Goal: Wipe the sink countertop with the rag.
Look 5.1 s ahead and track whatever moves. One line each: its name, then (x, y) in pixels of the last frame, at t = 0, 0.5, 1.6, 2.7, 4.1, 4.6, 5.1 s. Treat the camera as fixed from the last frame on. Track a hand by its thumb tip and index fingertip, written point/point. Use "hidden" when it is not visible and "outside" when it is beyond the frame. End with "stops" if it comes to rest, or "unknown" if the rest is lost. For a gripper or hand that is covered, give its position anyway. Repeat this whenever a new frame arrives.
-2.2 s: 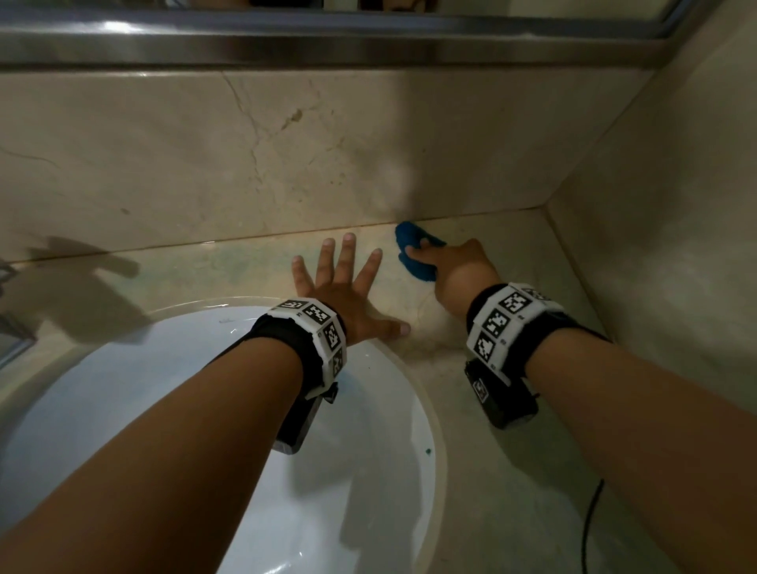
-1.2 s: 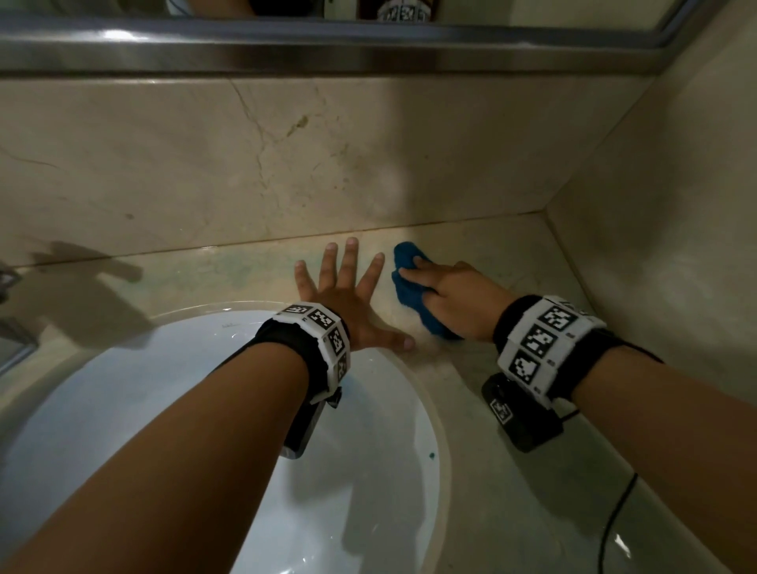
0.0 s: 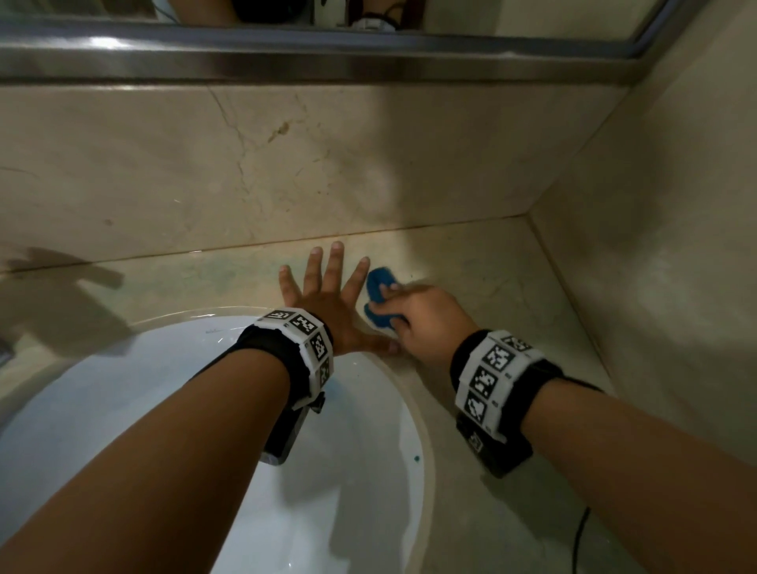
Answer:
blue rag: (381, 297) (427, 241) (462, 238) (502, 236) (411, 384) (511, 305) (433, 374)
left hand: (398, 345)/(365, 257) (397, 346)/(366, 257) (397, 345)/(365, 256) (398, 346)/(365, 256) (405, 317)/(393, 271) (423, 350)/(402, 277) (421, 351)/(403, 278)
right hand: (390, 315)/(367, 293) (434, 252)/(419, 230) (465, 256)/(458, 228) (504, 270)/(493, 224) (420, 396)/(396, 376) (518, 325)/(506, 291) (438, 400)/(407, 360)

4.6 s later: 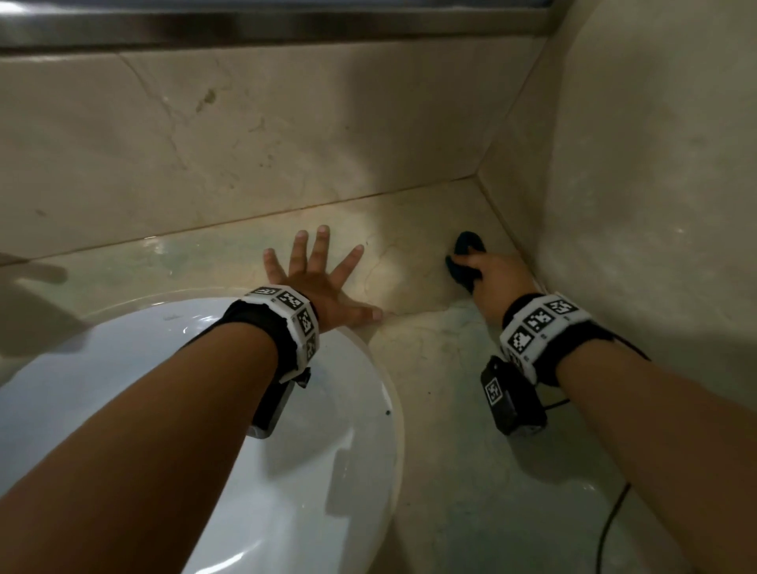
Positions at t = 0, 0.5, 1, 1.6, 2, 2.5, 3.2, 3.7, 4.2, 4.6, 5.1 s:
blue rag: (465, 262) (394, 332) (415, 295) (405, 325) (382, 345) (459, 272) (419, 301) (411, 331) (445, 289) (483, 250) (500, 280)
right hand: (472, 279)/(459, 249) (401, 355)/(369, 322) (434, 316)/(402, 293) (415, 369)/(395, 348) (392, 362)/(368, 349) (471, 293)/(446, 270) (433, 324)/(404, 308) (421, 347)/(395, 332) (468, 297)/(434, 284) (500, 285)/(475, 241) (508, 320)/(490, 270)

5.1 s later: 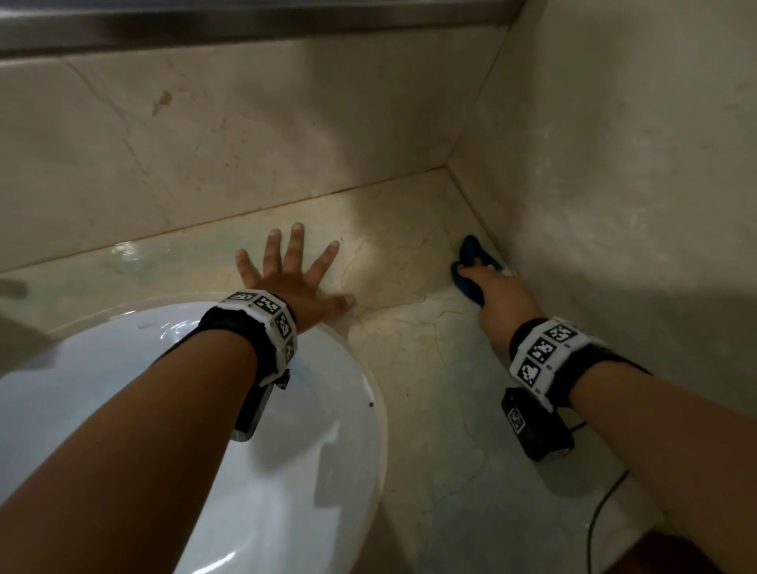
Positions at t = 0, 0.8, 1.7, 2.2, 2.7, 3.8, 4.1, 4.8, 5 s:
blue rag: (473, 269) (383, 359) (390, 338) (430, 284) (395, 362) (463, 288) (433, 351) (468, 338) (477, 314)
left hand: (355, 298)/(335, 243) (355, 296)/(333, 243) (355, 297)/(334, 243) (354, 296)/(333, 243) (355, 296)/(332, 242) (356, 297)/(334, 243) (358, 297)/(333, 242) (413, 340)/(389, 280) (411, 337)/(390, 279)
right hand: (482, 307)/(463, 259) (400, 387)/(358, 352) (411, 358)/(380, 335) (445, 307)/(424, 282) (416, 378)/(387, 353) (473, 310)/(459, 297) (442, 386)/(426, 367) (487, 350)/(463, 327) (486, 336)/(466, 307)

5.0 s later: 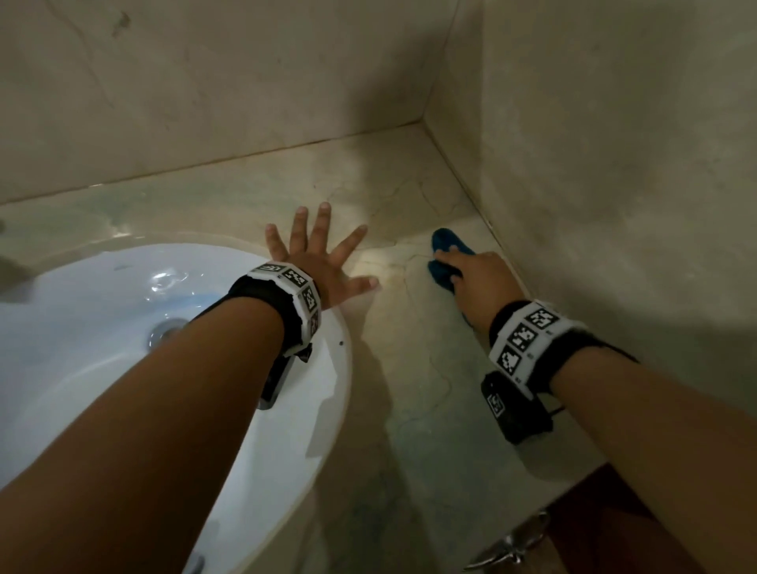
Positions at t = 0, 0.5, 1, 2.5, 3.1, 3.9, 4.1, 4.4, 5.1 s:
blue rag: (447, 258) (401, 307) (422, 279) (411, 291) (437, 315) (382, 380) (402, 347) (366, 344) (328, 334)
left hand: (381, 278)/(362, 224) (376, 274)/(362, 224) (375, 273)/(362, 222) (380, 274)/(362, 222) (380, 275)/(362, 222) (366, 278)/(362, 235) (340, 283)/(351, 246) (328, 306)/(321, 304) (213, 227)/(225, 245)
right hand: (455, 277)/(437, 252) (416, 322)/(385, 303) (426, 295)/(409, 276) (416, 300)/(402, 282) (441, 331)/(423, 300) (389, 367)/(354, 350) (409, 337)/(384, 301) (385, 337)/(352, 290) (400, 316)/(417, 295)

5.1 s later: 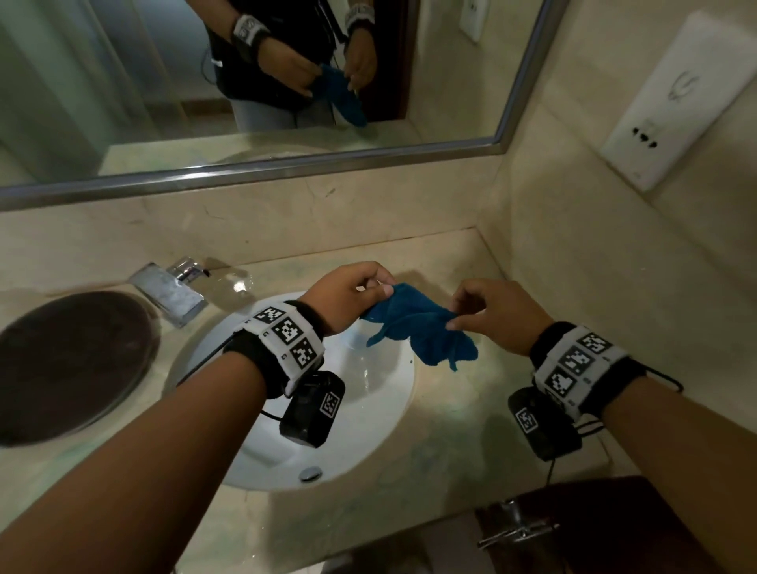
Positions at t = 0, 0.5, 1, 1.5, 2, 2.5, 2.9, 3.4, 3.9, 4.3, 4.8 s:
blue rag: (420, 324) (441, 317) (448, 322) (490, 345) (491, 357) (490, 355) (464, 348) (489, 322) (466, 342) (459, 376) (512, 352)
left hand: (389, 284)/(393, 290) (405, 326)/(415, 333) (441, 306)/(441, 302) (443, 315)/(447, 309) (431, 339)/(434, 317) (442, 343)/(437, 306) (440, 344)/(437, 306) (438, 338)/(437, 305) (431, 328)/(436, 304) (432, 327)/(435, 303) (448, 370)/(450, 339)
right hand: (447, 323)/(454, 315) (463, 294)/(453, 295) (470, 301)/(457, 288) (494, 338)/(496, 328) (488, 369)/(486, 349) (480, 357)/(486, 332) (453, 351)/(447, 326) (494, 329)/(486, 305) (463, 347)/(446, 323) (454, 381)/(429, 360) (525, 360)/(511, 340)

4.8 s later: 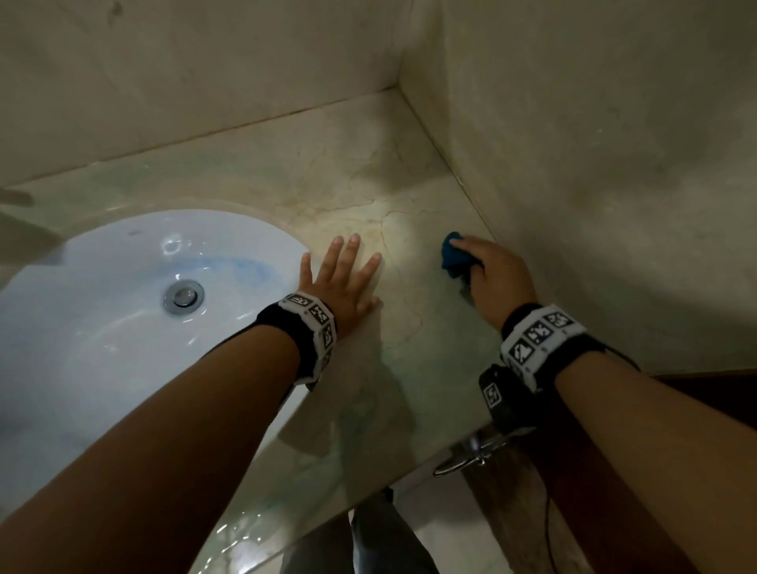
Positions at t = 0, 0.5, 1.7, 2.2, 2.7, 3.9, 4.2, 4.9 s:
blue rag: (459, 258) (440, 290) (406, 311) (433, 256) (382, 329) (417, 321) (407, 329) (425, 318)
left hand: (378, 296)/(376, 253) (380, 294)/(378, 251) (376, 280)/(381, 240) (375, 279)/(382, 240) (368, 296)/(373, 256) (396, 347)/(395, 291) (385, 389)/(363, 312) (352, 531)/(301, 400)
right hand: (475, 266)/(456, 242) (444, 307)/(433, 270) (420, 315)/(391, 291) (447, 271)/(429, 238) (399, 343)/(370, 305) (433, 338)/(411, 306) (420, 334)/(399, 317) (443, 342)/(423, 300)

